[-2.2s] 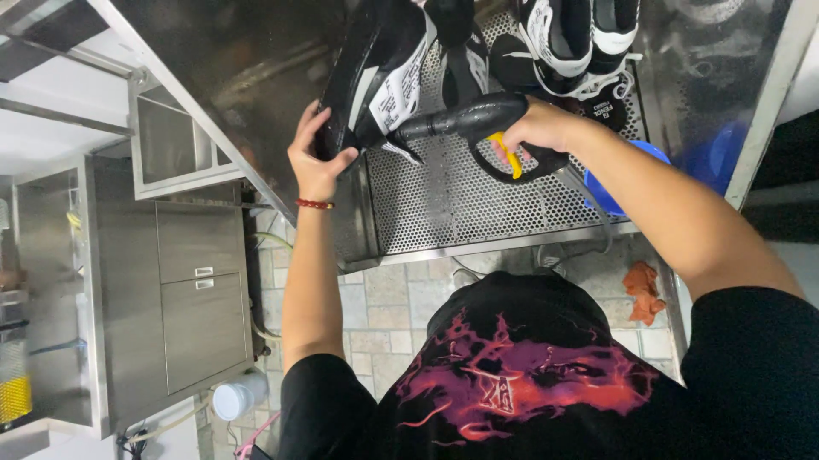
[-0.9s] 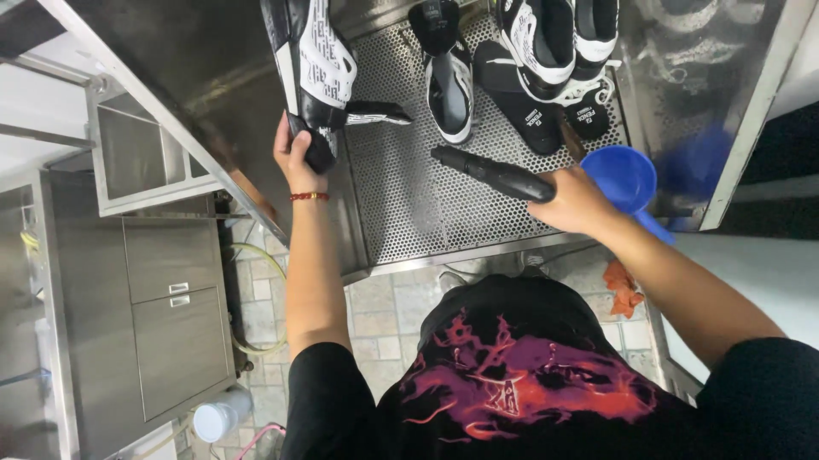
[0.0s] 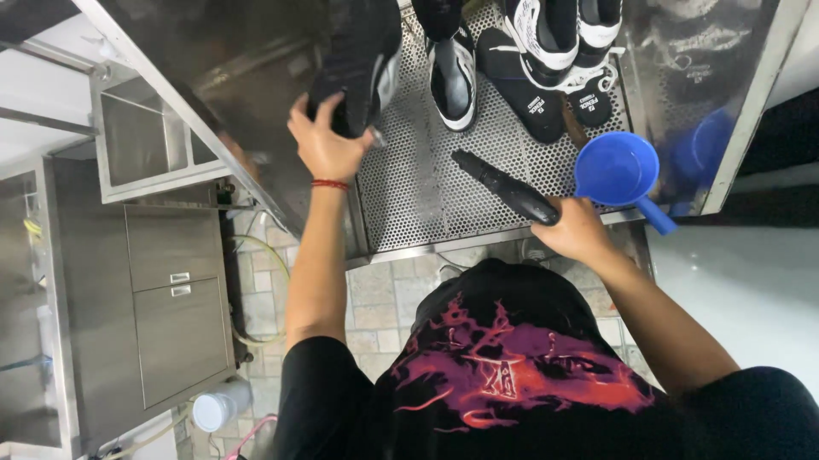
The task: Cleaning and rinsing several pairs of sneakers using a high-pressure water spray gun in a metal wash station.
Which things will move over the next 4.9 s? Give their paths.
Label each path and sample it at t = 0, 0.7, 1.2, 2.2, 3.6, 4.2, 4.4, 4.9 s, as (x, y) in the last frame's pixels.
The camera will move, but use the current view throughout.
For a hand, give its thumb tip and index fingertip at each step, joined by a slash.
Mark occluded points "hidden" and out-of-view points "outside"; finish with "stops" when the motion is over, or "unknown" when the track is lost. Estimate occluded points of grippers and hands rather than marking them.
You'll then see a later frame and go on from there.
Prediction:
black and white patterned sneaker: (362, 64) (296, 80) (311, 105) (248, 156) (285, 144) (143, 206) (167, 219) (144, 213)
black spray gun with yellow trigger: (514, 193) (518, 186) (466, 143) (407, 154) (344, 183) stops
left hand: (372, 128)/(341, 96) (337, 127)/(282, 97) (325, 155)/(279, 137) (252, 225)/(251, 181) (264, 222)/(273, 189) (121, 252)/(153, 219) (149, 248)/(186, 221) (125, 250)/(165, 217)
right hand: (535, 224)/(544, 213) (547, 219)/(554, 207) (486, 173)/(496, 157) (432, 198)/(430, 176) (445, 184)/(443, 170) (397, 208)/(400, 205) (397, 214)/(399, 211) (418, 210)/(419, 213)

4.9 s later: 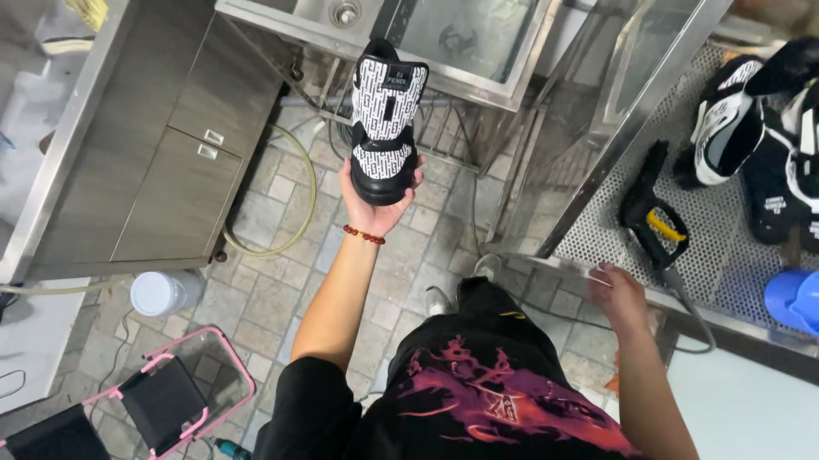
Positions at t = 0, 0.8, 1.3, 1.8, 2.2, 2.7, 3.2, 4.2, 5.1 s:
black and white patterned sneaker: (385, 128) outside outside outside outside outside hidden hidden hidden
black spray gun with yellow trigger: (648, 211) (648, 211) (648, 211) (648, 211) (648, 211) (648, 211) (774, 233) outside (731, 220)
black and white patterned sneaker: (727, 125) (727, 125) (727, 125) (727, 125) (727, 125) (727, 125) (727, 125) (630, 147) (598, 128)
left hand: (344, 157)/(405, 146) outside outside outside outside outside (755, 273)/(758, 270) (617, 160)/(602, 153) (599, 155)/(580, 126)
right hand: (610, 268)/(599, 267) (632, 257)/(620, 253) (622, 283)/(613, 278) (628, 306)/(619, 300) (665, 321)/(652, 316) (704, 306)/(707, 304) (675, 279)/(698, 248) (747, 341)/(772, 315) (666, 251)/(662, 233)

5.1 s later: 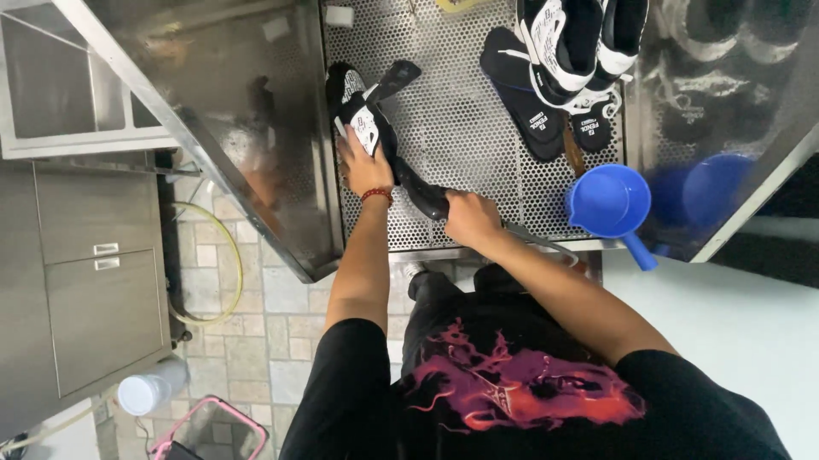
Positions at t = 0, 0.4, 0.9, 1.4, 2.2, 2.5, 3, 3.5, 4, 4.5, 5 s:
black spray gun with yellow trigger: (425, 194) (419, 175) (417, 172) (416, 167) (448, 171) (510, 198) (518, 245) (517, 222) (499, 214) (509, 223) (508, 231)
black and white patterned sneaker: (362, 121) (357, 115) (356, 119) (357, 120) (372, 137) (390, 141) (401, 143) (384, 81) (403, 110) (359, 202) (359, 202)
small white paper label: hidden hidden hidden hidden hidden hidden hidden (354, 61) (359, 67) (344, 57) (341, 147)
left hand: (379, 144)/(346, 125) (384, 141)/(348, 123) (383, 140)/(349, 125) (384, 142)/(351, 126) (370, 140)/(342, 128) (386, 116)/(356, 108) (386, 72)/(377, 57) (353, 29)/(308, 15) (339, 54)/(351, 40) (348, 55)/(348, 51) (342, 149)/(337, 141)
right hand: (454, 215)/(449, 198) (443, 207)/(442, 192) (438, 200)/(435, 184) (434, 195)/(432, 181) (467, 208)/(467, 193) (524, 248)/(527, 231) (533, 293)/(534, 266) (536, 271)/(545, 250) (546, 272)/(546, 247) (544, 280)/(547, 254) (533, 286)/(534, 261)

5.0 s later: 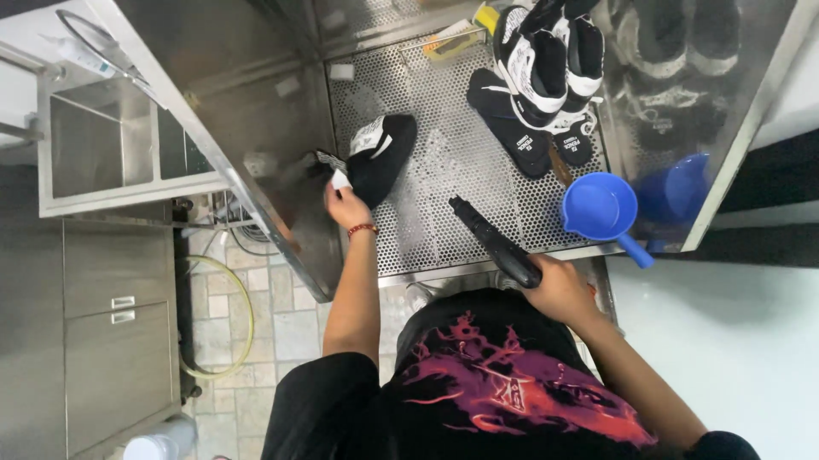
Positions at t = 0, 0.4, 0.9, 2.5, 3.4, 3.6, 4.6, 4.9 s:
black spray gun with yellow trigger: (500, 247) (500, 252) (500, 254) (506, 235) (489, 263) (507, 250) (526, 248) (505, 255)
black and white patterned sneaker: (377, 156) (377, 156) (377, 156) (377, 156) (377, 145) (378, 149) (373, 150) (370, 136)
small white paper label: (339, 180) (357, 196) (376, 193) hidden hidden hidden hidden hidden
left hand: (340, 182)/(335, 176) (358, 196)/(354, 184) (370, 205)/(359, 206) outside (354, 155)/(356, 150) (351, 158)/(353, 152) (368, 179)/(383, 178) (370, 162)/(336, 156)
right hand: (524, 282)/(521, 259) (529, 292)/(526, 266) (529, 295)/(529, 269) (529, 279)/(533, 257) (527, 288)/(527, 265) (532, 293)/(535, 268) (554, 291)/(548, 265) (535, 293)/(530, 268)

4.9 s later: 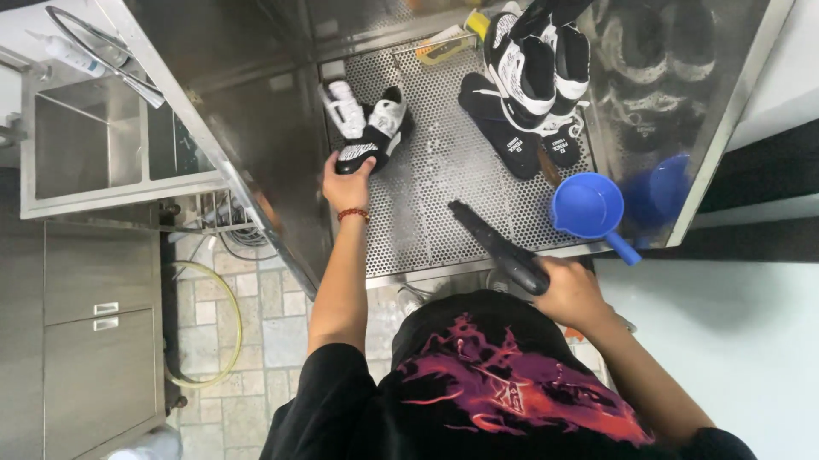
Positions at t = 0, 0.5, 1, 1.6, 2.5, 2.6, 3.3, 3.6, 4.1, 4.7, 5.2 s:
black spray gun with yellow trigger: (504, 252) (521, 232) (543, 227) (543, 230) (512, 236) (520, 235) (527, 251) (537, 241) (574, 248) (569, 237) (570, 239)
black and white patterned sneaker: (371, 132) (392, 106) (403, 94) (386, 97) (380, 89) (385, 92) (392, 98) (397, 111) (358, 106) (360, 103) (364, 116)
left hand: (371, 159)/(336, 153) (348, 94)/(352, 88) (357, 74)/(359, 67) (334, 87)/(342, 82) (322, 85)/(331, 78) (330, 85)/(335, 78) (333, 93)/(336, 86) (341, 89)/(337, 79) (331, 67)/(318, 77) (335, 62)/(330, 75) (344, 85)/(334, 86)
right hand: (533, 289)/(529, 265) (555, 268)/(556, 249) (575, 268)/(578, 245) (569, 269)/(566, 252) (547, 277)/(549, 255) (550, 274)/(551, 252) (557, 291)/(562, 262) (566, 287)/(566, 257) (608, 298)/(607, 260) (599, 284)/(597, 256) (601, 286)/(600, 257)

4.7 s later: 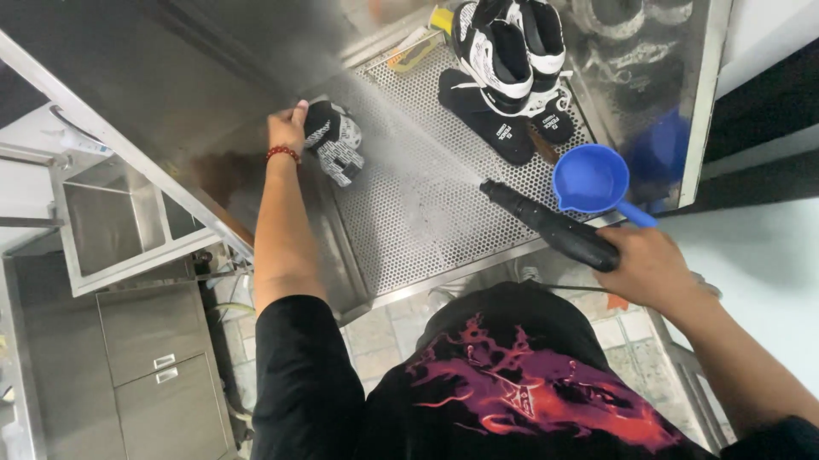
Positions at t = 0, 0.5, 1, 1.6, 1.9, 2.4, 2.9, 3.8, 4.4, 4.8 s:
black spray gun with yellow trigger: (558, 230) (559, 231) (558, 234) (535, 235) (524, 225) (546, 225) (570, 237) (499, 259) (444, 264) (461, 269)
black and white patterned sneaker: (330, 137) (333, 149) (336, 147) (350, 144) (346, 145) (337, 140) (351, 125) (387, 224) (394, 217) (389, 218)
left hand: (305, 100)/(304, 112) (315, 122)/(307, 123) (318, 129)/(298, 125) (301, 124)/(309, 125) (305, 123)/(314, 121) (302, 101)/(300, 108) (345, 122)/(319, 110) (388, 228)/(343, 208) (312, 209)/(341, 195) (310, 208)/(338, 190)
right hand: (597, 274)/(590, 245) (600, 274)/(594, 245) (599, 270)/(586, 234) (591, 263)/(576, 228) (573, 248)/(565, 227) (591, 253)/(585, 226) (615, 267)/(607, 248) (537, 295)/(531, 274) (475, 292)/(472, 276) (495, 299)/(489, 281)

